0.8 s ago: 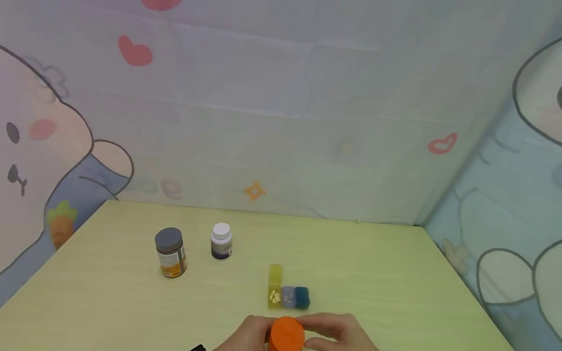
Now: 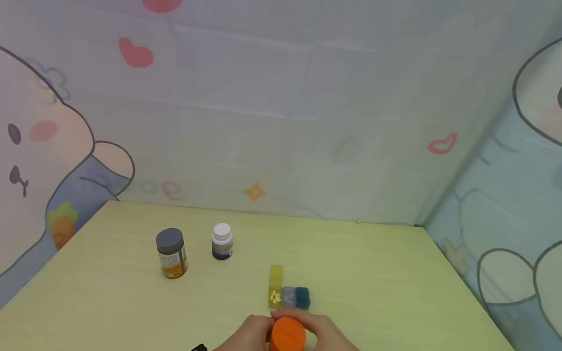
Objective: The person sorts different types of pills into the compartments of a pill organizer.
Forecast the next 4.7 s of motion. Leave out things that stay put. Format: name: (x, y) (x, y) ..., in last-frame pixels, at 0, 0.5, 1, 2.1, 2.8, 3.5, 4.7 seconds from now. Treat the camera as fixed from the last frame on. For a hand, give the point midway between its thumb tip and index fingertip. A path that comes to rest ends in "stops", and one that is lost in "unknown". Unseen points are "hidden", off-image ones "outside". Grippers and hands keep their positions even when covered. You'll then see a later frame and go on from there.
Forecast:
right hand: (283, 318) (299, 317) (275, 317) (291, 314) (294, 314) (303, 266) (298, 288)

